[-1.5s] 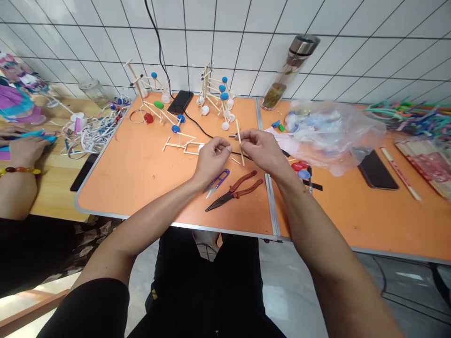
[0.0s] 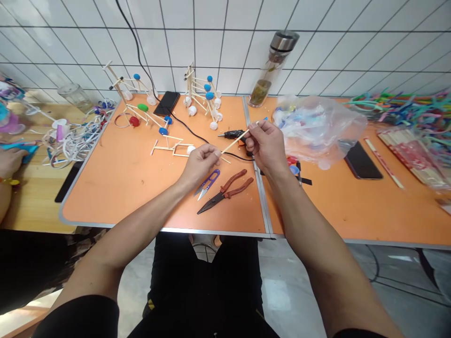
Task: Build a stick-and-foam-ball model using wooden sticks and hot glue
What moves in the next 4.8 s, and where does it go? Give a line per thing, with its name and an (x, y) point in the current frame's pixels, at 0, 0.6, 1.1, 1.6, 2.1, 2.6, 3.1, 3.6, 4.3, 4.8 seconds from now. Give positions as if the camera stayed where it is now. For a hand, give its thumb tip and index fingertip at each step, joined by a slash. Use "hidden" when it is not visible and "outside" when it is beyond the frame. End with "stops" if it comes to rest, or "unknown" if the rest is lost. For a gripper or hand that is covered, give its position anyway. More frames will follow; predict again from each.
long wooden stick: (238, 139) (239, 152) (242, 142) (231, 129) (240, 133) (239, 134) (236, 139) (236, 126) (205, 142) (206, 141)
left hand: (226, 151)/(219, 157) (244, 175)/(230, 183) (236, 167)/(227, 177) (228, 158)/(227, 167) (217, 142)/(216, 153) (228, 149)/(221, 161) (232, 159)/(222, 169) (226, 145)/(216, 162) (204, 127)/(198, 141) (201, 124)/(197, 140)
right hand: (247, 119)/(252, 132) (234, 133)/(239, 140) (238, 127)/(247, 137) (217, 146)/(228, 151) (233, 129)/(241, 136) (232, 131)/(236, 138) (231, 131)/(234, 143) (220, 138)/(225, 152) (213, 155)/(214, 164) (217, 150)/(219, 160)

